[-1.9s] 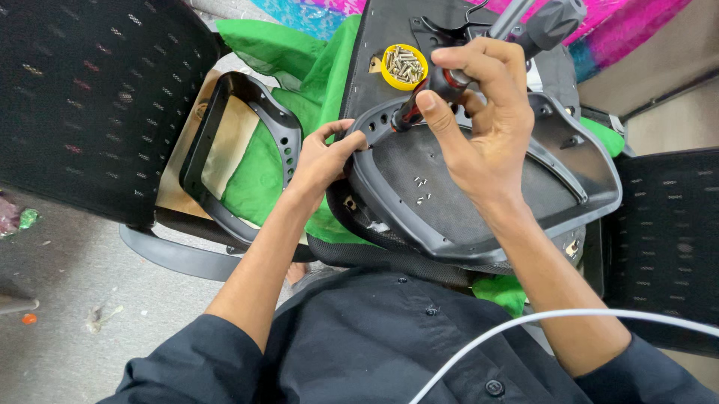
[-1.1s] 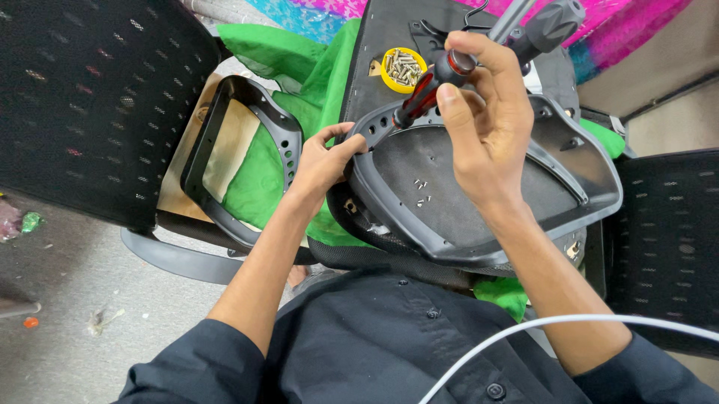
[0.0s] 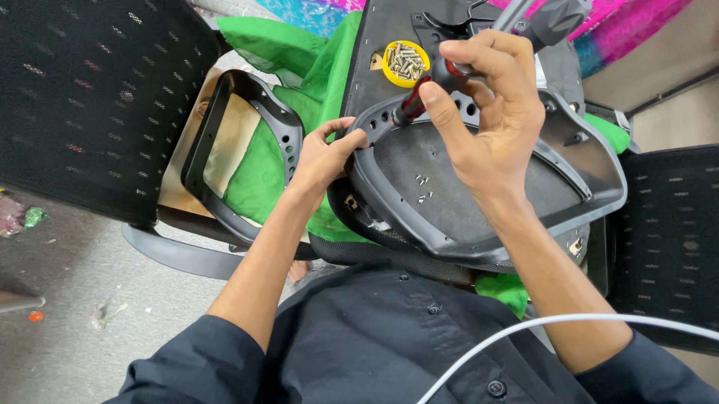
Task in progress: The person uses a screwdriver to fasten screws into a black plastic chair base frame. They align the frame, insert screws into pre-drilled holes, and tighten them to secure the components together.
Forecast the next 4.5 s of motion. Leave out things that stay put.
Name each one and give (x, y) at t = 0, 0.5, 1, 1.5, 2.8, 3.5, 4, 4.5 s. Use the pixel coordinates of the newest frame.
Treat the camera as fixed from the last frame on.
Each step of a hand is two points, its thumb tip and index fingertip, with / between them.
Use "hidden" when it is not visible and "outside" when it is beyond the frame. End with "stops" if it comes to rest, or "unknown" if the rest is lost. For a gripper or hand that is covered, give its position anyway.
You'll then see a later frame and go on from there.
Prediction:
red and black screwdriver: (422, 95) (427, 98) (436, 94) (426, 95) (429, 100) (431, 97) (428, 100) (440, 98)
right hand: (428, 90)/(449, 59) (435, 92)/(461, 54) (465, 95)/(470, 43) (444, 94)/(464, 43) (435, 98)/(465, 58) (443, 92)/(467, 49) (428, 102)/(459, 54) (460, 96)/(491, 52)

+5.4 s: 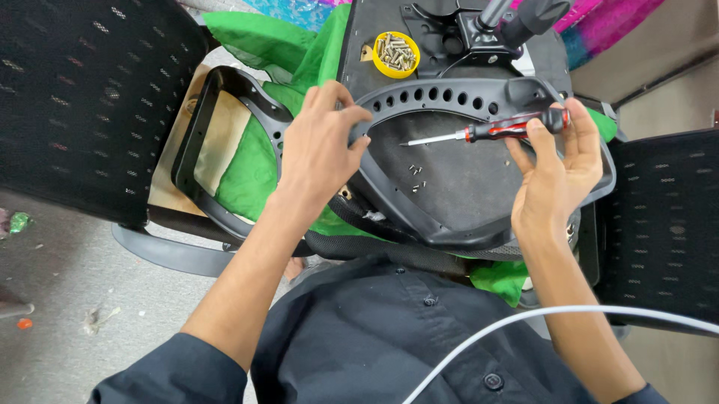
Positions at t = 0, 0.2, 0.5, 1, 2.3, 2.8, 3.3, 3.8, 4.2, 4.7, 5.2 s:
red and black screwdriver: (492, 130) (489, 146) (487, 148) (488, 148) (486, 144) (460, 105) (435, 102) (430, 98) (412, 107) (410, 107) (427, 96)
left hand: (364, 145)/(364, 123) (367, 142)/(361, 137) (362, 134)/(364, 132) (377, 135)/(379, 137) (362, 147)/(362, 140) (362, 150)/(362, 142) stops
right hand: (533, 127)/(568, 100) (528, 143)/(558, 116) (523, 145)/(555, 118) (521, 146)/(555, 121) (520, 140)/(554, 116) (485, 104)/(529, 65) (457, 98)/(500, 51) (451, 89)/(492, 42) (430, 110)/(461, 61) (433, 113)/(461, 57) (449, 88)/(470, 44)

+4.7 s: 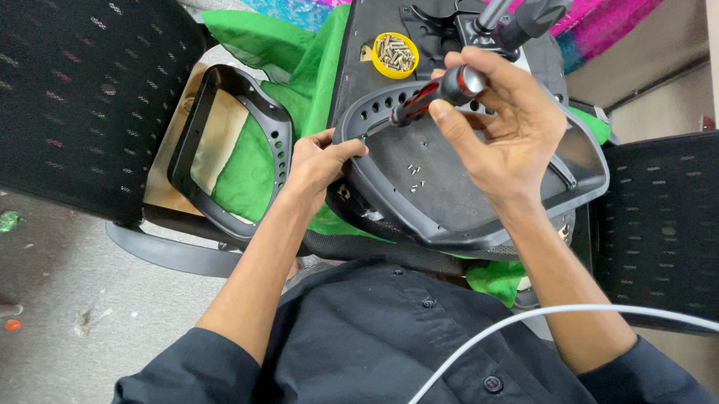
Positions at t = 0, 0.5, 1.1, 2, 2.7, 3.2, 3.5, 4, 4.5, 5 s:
red and black screwdriver: (419, 104) (436, 94) (445, 98) (447, 100) (454, 103) (458, 115) (461, 115) (460, 120) (467, 123) (492, 155)
black plastic armrest frame: (472, 164) (473, 164) (473, 162) (475, 163) (476, 162) (480, 160) (484, 158) (486, 161) (486, 161) (492, 157)
left hand: (361, 149)/(360, 140) (361, 149)/(360, 141) (361, 150)/(360, 140) (362, 149)/(361, 139) (361, 150)/(359, 141) (367, 143)/(327, 87) (367, 142)/(366, 128) (359, 137)/(366, 135) (365, 134)/(372, 133) (341, 162)/(354, 118)
right hand: (443, 111)/(473, 55) (459, 86)/(481, 42) (466, 85)/(503, 28) (459, 101)/(520, 30) (466, 109)/(516, 32) (472, 124)/(504, 61) (474, 127)/(507, 64) (473, 130)/(508, 69) (486, 125)/(520, 82) (514, 161)/(546, 130)

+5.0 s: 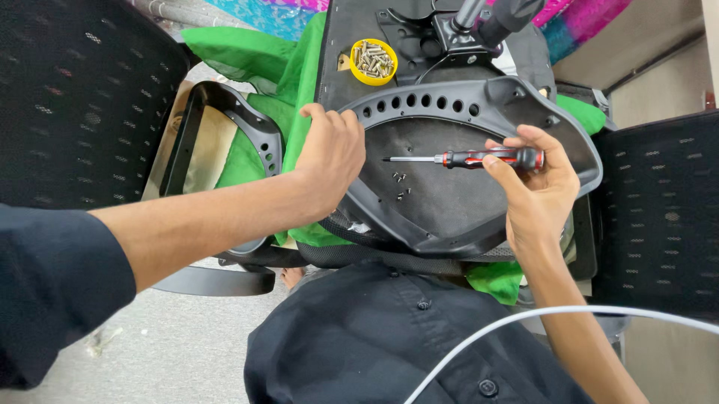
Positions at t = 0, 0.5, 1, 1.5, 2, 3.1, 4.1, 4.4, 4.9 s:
red and black screwdriver: (467, 159) (468, 167) (466, 166) (466, 166) (467, 166) (500, 146) (567, 202) (564, 242) (533, 263)
left hand: (322, 177)/(331, 133) (340, 157)/(340, 136) (348, 155)/(352, 150) (351, 162)/(358, 156) (357, 147)/(360, 130) (392, 176)/(389, 163) (357, 158)/(314, 136) (351, 156)/(343, 157) (359, 163)/(347, 165)
right hand: (489, 164)/(518, 130) (489, 172)/(519, 140) (487, 170)/(517, 139) (486, 170)/(516, 139) (487, 171)/(517, 140) (528, 150)/(557, 137) (615, 181)/(581, 176) (600, 192)/(575, 203) (546, 197)/(522, 212)

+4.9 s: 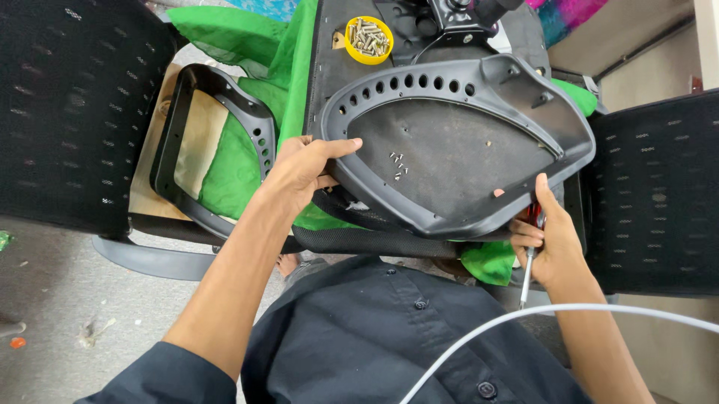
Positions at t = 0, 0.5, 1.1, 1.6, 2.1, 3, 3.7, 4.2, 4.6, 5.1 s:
red and black screwdriver: (531, 245) (506, 245) (430, 201) (250, 211) (243, 244) (225, 215) (216, 219) (242, 230) (302, 228) (467, 217)
black plastic armrest frame: (456, 146) (453, 132) (336, 123) (132, 119) (94, 120) (123, 125) (135, 133) (175, 135) (203, 134) (215, 148)
black plastic armrest frame: (213, 150) (213, 150) (213, 150) (213, 150) (213, 150) (208, 153) (219, 165) (243, 173) (278, 159) (338, 143)
left hand: (355, 143)/(343, 146) (330, 171)/(324, 162) (228, 226)/(231, 215) (72, 226)/(76, 215) (51, 200)/(59, 198) (63, 202)/(73, 202) (96, 206)/(108, 206) (152, 191)/(158, 194) (182, 202)/(193, 205) (198, 147)/(244, 171)
right hand: (546, 178)/(521, 193) (533, 176)/(506, 179) (435, 161)/(401, 119) (230, 166)/(229, 169) (224, 216)/(233, 228) (205, 200)/(217, 204) (184, 202)/(207, 212) (201, 223)/(238, 221) (258, 224)/(287, 209) (429, 209)/(439, 194)

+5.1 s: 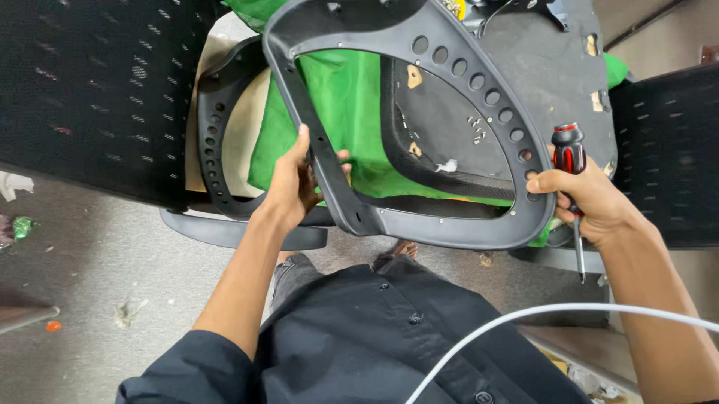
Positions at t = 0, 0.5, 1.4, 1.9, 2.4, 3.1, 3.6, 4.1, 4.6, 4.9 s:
red and black screwdriver: (573, 191) (647, 154) (647, 99) (717, 129) (697, 139) (689, 152) (686, 156) (695, 165) (687, 175) (688, 180)
black plastic armrest frame: (404, 123) (475, 114) (470, 104) (518, 119) (481, 108) (477, 112) stops
left hand: (301, 127)/(332, 152) (434, 141)/(422, 157) (451, 112)/(419, 156) (583, 163)/(553, 187) (589, 193)/(557, 174) (577, 207)/(556, 183) (570, 217)/(559, 175) (572, 219)/(561, 181) (568, 219)/(555, 193) (570, 219)/(553, 193)
right hand: (532, 184)/(539, 170) (618, 147)/(602, 139) (624, 98)/(634, 85) outside (706, 134)/outside outside/(699, 146) outside/(704, 164) outside/(704, 165) outside/(700, 184) outside/(700, 191)

